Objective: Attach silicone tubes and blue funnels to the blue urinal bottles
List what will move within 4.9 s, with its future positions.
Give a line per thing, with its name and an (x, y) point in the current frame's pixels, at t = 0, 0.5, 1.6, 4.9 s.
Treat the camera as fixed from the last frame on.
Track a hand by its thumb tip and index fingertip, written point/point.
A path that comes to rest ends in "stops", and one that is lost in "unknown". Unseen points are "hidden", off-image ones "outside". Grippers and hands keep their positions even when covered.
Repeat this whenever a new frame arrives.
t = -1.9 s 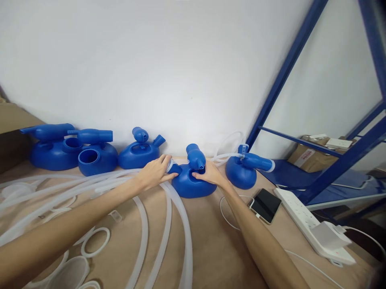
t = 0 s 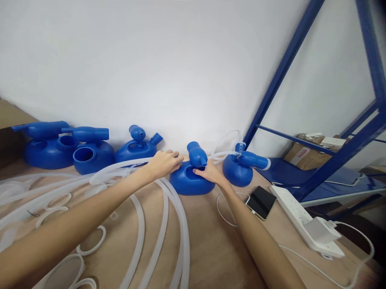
blue urinal bottle: (192, 182) (192, 182) (191, 182) (225, 143)
blue funnel with hook handle: (197, 155) (197, 155) (201, 155) (264, 131)
translucent silicone tube with end cap: (185, 227) (185, 228) (185, 228) (200, 183)
left hand: (181, 163)/(179, 164) (179, 165)/(179, 165) (179, 163)/(177, 164) (94, 178)/(109, 170)
right hand: (193, 169)/(194, 165) (193, 169)/(195, 165) (196, 170)/(198, 166) (239, 136)/(246, 135)

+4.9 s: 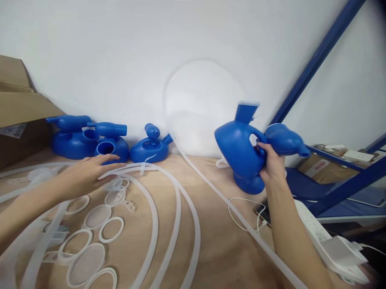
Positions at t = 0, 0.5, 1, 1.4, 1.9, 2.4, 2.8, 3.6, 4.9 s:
blue urinal bottle: (240, 149) (198, 154) (196, 161) (181, 174) (177, 176) (175, 174) (174, 174) (165, 197) (175, 201)
blue funnel with hook handle: (285, 140) (227, 132) (206, 133) (180, 142) (177, 142) (176, 141) (170, 143) (173, 160) (180, 168)
translucent silicone tube with end cap: (211, 186) (221, 191) (210, 227) (178, 266) (178, 258) (179, 260) (177, 258) (166, 267) (196, 243)
right hand: (257, 143)/(264, 143) (209, 139)/(213, 140) (195, 146)/(223, 123) (177, 152)/(199, 128) (177, 151)/(197, 127) (172, 151)/(195, 121) (167, 157)/(191, 121) (174, 159)/(185, 146) (182, 163)/(189, 158)

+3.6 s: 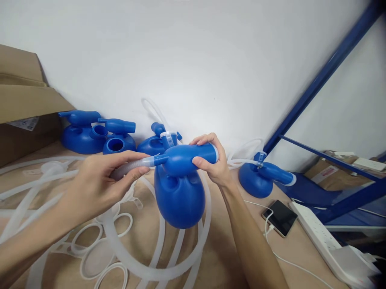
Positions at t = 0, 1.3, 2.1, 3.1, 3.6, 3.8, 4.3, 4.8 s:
blue urinal bottle: (179, 197) (186, 201) (188, 188) (185, 189) (185, 189) (185, 192) stops
blue funnel with hook handle: (187, 160) (191, 168) (199, 156) (196, 158) (196, 159) (190, 163) stops
translucent silicone tube with end cap: (184, 267) (209, 245) (188, 250) (184, 240) (185, 236) (188, 248) stops
left hand: (151, 170)/(149, 163) (173, 169)/(171, 172) (175, 166)/(173, 169) (165, 153)/(165, 162) (169, 154)/(161, 169) (178, 163)/(167, 184) (178, 162)/(166, 179) (179, 165)/(171, 181)
right hand: (190, 159)/(199, 146) (194, 164)/(200, 158) (207, 149)/(209, 150) (204, 152)/(205, 149) (201, 155)/(203, 151) (194, 160)/(198, 154) stops

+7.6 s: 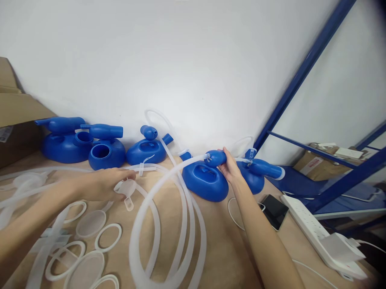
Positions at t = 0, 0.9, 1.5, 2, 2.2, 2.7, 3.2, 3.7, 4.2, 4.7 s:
blue urinal bottle: (205, 181) (200, 180) (198, 179) (198, 179) (196, 179) (203, 172) stops
blue funnel with hook handle: (216, 158) (213, 156) (212, 156) (212, 156) (212, 156) (220, 148) (195, 160) (162, 177) (129, 146) (156, 170)
translucent silicone tube with end cap: (181, 245) (181, 247) (182, 248) (185, 243) (212, 230) (208, 237) (221, 246) (214, 250) (226, 209) (277, 236)
translucent round lid with tab: (126, 187) (134, 179) (135, 181) (135, 182) (135, 182) (134, 179) (129, 154) (133, 165) (99, 142) (124, 162)
left hand: (124, 193)/(136, 181) (135, 187)/(146, 172) (135, 187)/(146, 172) (135, 189)/(146, 174) (136, 188)/(145, 173) (135, 184)/(148, 169) (137, 142)/(139, 153) (154, 167)/(151, 152) (119, 135)/(117, 136) (146, 155)/(140, 153)
right hand: (222, 146)/(220, 150) (218, 145)/(220, 148) (221, 146)/(225, 147) (218, 147)/(216, 146) (220, 148)/(214, 147) (221, 144)/(229, 141) (209, 148)/(187, 146) (174, 162)/(152, 162) (299, 128)/(277, 122) (160, 182)/(163, 151)

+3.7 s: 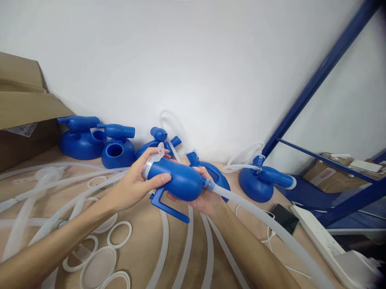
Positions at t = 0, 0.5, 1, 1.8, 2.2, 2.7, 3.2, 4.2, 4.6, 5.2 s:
blue funnel with hook handle: (176, 179) (144, 147) (169, 172) (176, 185) (176, 174) (178, 184) stops
translucent silicone tube with end cap: (229, 257) (238, 216) (296, 247) (251, 214) (229, 227) (234, 242) (234, 240) (234, 244) stops
translucent round lid with tab: (150, 166) (118, 142) (142, 163) (154, 184) (154, 178) (156, 185) (164, 190) (164, 192) (156, 188) (157, 186)
left hand: (170, 170)/(165, 154) (137, 136)/(133, 137) (163, 157)/(156, 155) (176, 199)/(178, 148) (168, 175)/(174, 166) (179, 184)/(163, 192) (170, 173)/(171, 185) (177, 187)/(172, 197) (173, 181)/(170, 185) (176, 179)/(173, 176)
right hand: (188, 165)/(166, 164) (319, 140)/(294, 132) (172, 184)/(176, 154) (181, 203)/(171, 165) (185, 188)/(184, 149) (172, 187)/(168, 178) (187, 178)/(180, 171) (179, 181)/(178, 180) (178, 181)/(175, 180) (180, 179)/(177, 179)

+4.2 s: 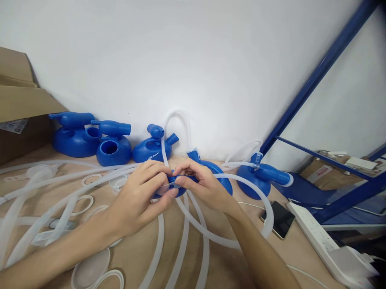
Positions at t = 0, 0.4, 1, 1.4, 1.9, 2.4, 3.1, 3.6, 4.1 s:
blue urinal bottle: (217, 174) (217, 174) (217, 174) (217, 174) (217, 174) (217, 174) (217, 174) (229, 185) (229, 186)
blue funnel with hook handle: (172, 184) (172, 184) (172, 181) (173, 182) (175, 181) (176, 181) (156, 145) (199, 159) (199, 161)
translucent silicone tube with end cap: (228, 242) (227, 243) (227, 244) (226, 243) (226, 242) (225, 243) (215, 212) (220, 213) (214, 208)
translucent round lid with tab: (157, 189) (149, 185) (150, 184) (153, 184) (154, 185) (156, 185) (133, 151) (184, 164) (186, 162)
left hand: (171, 185)/(165, 195) (168, 178)/(164, 182) (171, 177)/(168, 173) (173, 178)/(172, 175) (169, 177)/(172, 181) (169, 178)/(171, 180) (149, 158)/(149, 145) (187, 173)/(197, 161) (182, 165)/(204, 164)
right hand: (173, 179)/(173, 178) (171, 178)/(169, 178) (174, 176)/(171, 176) (177, 179)/(174, 178) (179, 182)/(178, 178) (181, 183)/(181, 182) (219, 168)/(219, 154) (218, 176)/(214, 173) (214, 179)/(215, 177)

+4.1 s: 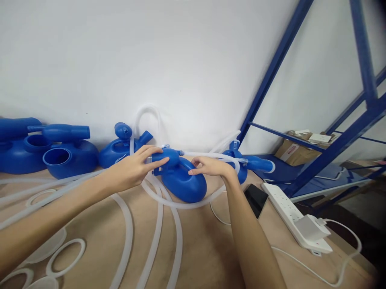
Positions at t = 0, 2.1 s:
blue urinal bottle: (185, 181) (167, 171)
blue funnel with hook handle: (166, 158) (196, 142)
translucent silicone tube with end cap: (184, 206) (213, 195)
translucent round lid with tab: (151, 161) (184, 143)
left hand: (148, 164)/(171, 160) (58, 203)/(76, 199)
right hand: (187, 174)/(190, 171) (191, 154)/(200, 149)

